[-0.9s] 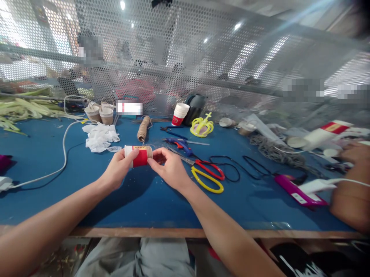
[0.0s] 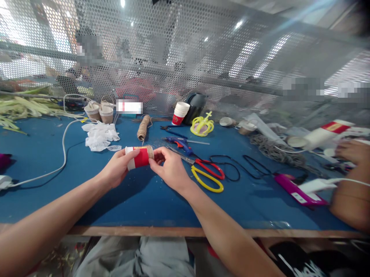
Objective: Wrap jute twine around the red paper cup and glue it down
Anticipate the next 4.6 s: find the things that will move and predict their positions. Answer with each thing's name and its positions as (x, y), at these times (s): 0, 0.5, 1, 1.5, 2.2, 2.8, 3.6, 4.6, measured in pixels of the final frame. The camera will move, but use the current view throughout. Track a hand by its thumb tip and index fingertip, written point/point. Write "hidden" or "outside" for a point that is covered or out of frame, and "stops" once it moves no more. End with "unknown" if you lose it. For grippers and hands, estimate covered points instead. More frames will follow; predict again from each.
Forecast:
red paper cup with twine wrapping: (139, 157) (138, 158) (145, 163) (146, 169) (145, 167) (145, 166) hidden (140, 162)
blue hot glue gun: (180, 144) (180, 144) (180, 144) (180, 144) (180, 144) (181, 143) (179, 151) (177, 159)
jute twine strand: (151, 153) (150, 155) (145, 153) (139, 152) (138, 152) (137, 148) hidden (136, 146)
left hand: (142, 148)/(144, 151) (142, 149)/(145, 154) (150, 167)/(147, 173) (150, 162)/(140, 175) unknown
right hand: (150, 161)/(150, 159) (153, 163)/(156, 164) (156, 151)/(146, 156) (155, 152)/(140, 160) (155, 150)/(140, 162) (181, 146)/(183, 143) (174, 161)/(181, 167) (172, 168)/(178, 174)

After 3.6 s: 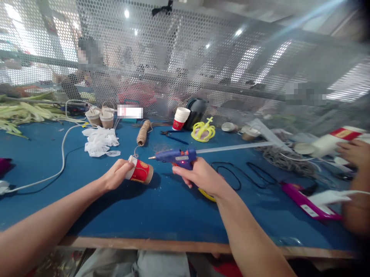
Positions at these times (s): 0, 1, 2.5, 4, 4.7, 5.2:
blue hot glue gun: (178, 158) (176, 166) (175, 163) stops
right hand: (172, 168)/(180, 175) (171, 175)/(177, 182) (172, 172)/(180, 182) (172, 174)/(179, 182) (172, 172)/(182, 181) (173, 173)/(186, 183)

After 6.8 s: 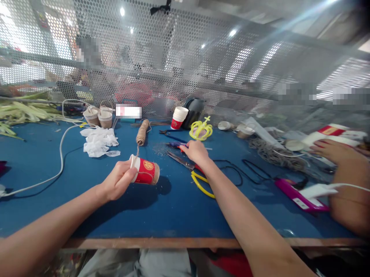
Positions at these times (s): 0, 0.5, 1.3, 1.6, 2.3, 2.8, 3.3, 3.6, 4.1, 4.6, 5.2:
red paper cup with twine wrapping: (145, 171) (149, 179) (149, 180) (148, 179) (148, 180) (148, 179) (148, 180) (147, 180) (142, 170) (138, 163) (139, 166)
jute twine strand: (137, 153) (144, 159) (162, 162) (163, 163) (161, 162) (160, 161) (156, 158) (157, 158) (155, 160) (147, 158) (151, 160)
left hand: (137, 166)/(136, 183) (144, 174)/(140, 190) (151, 179)/(145, 192) (149, 178)/(139, 192) (147, 178)/(138, 195) (146, 180)/(133, 196) (145, 182)/(130, 197) (144, 181)/(131, 197) (140, 166)/(141, 177) (139, 156)/(144, 160) (138, 150)/(144, 159)
right hand: (176, 145)/(178, 150) (143, 152)/(143, 157) (160, 153)/(158, 151) (161, 152)/(159, 150) (157, 153)/(156, 153) (155, 156)/(153, 158) (151, 162)/(150, 163) (152, 162)/(150, 163) (155, 153)/(156, 157) (147, 165)/(152, 165) (155, 169)/(159, 172)

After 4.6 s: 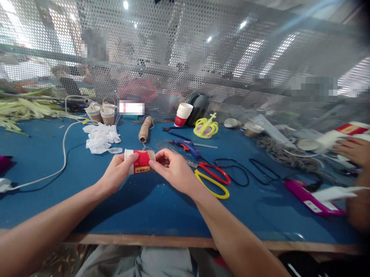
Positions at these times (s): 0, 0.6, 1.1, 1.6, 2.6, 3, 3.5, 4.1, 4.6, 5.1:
red paper cup with twine wrapping: (140, 161) (141, 163) (146, 170) (147, 176) (144, 170) (142, 166) stops
blue hot glue gun: (187, 147) (187, 147) (187, 147) (187, 147) (186, 136) (182, 153) (179, 163) stops
jute twine strand: (150, 155) (153, 158) (150, 159) (137, 157) (135, 151) (135, 149) stops
left hand: (141, 153)/(147, 157) (140, 148)/(146, 157) (153, 173)/(147, 180) (150, 167)/(141, 181) (146, 165)/(142, 176) (144, 161)/(140, 171) stops
right hand: (149, 162)/(154, 163) (157, 168)/(162, 171) (158, 155)/(151, 160) (156, 157)/(138, 165) (186, 147)/(186, 144) (175, 163)/(175, 167) (173, 172)/(181, 182) (173, 174)/(183, 184) (174, 174)/(185, 186) (174, 176)/(181, 186)

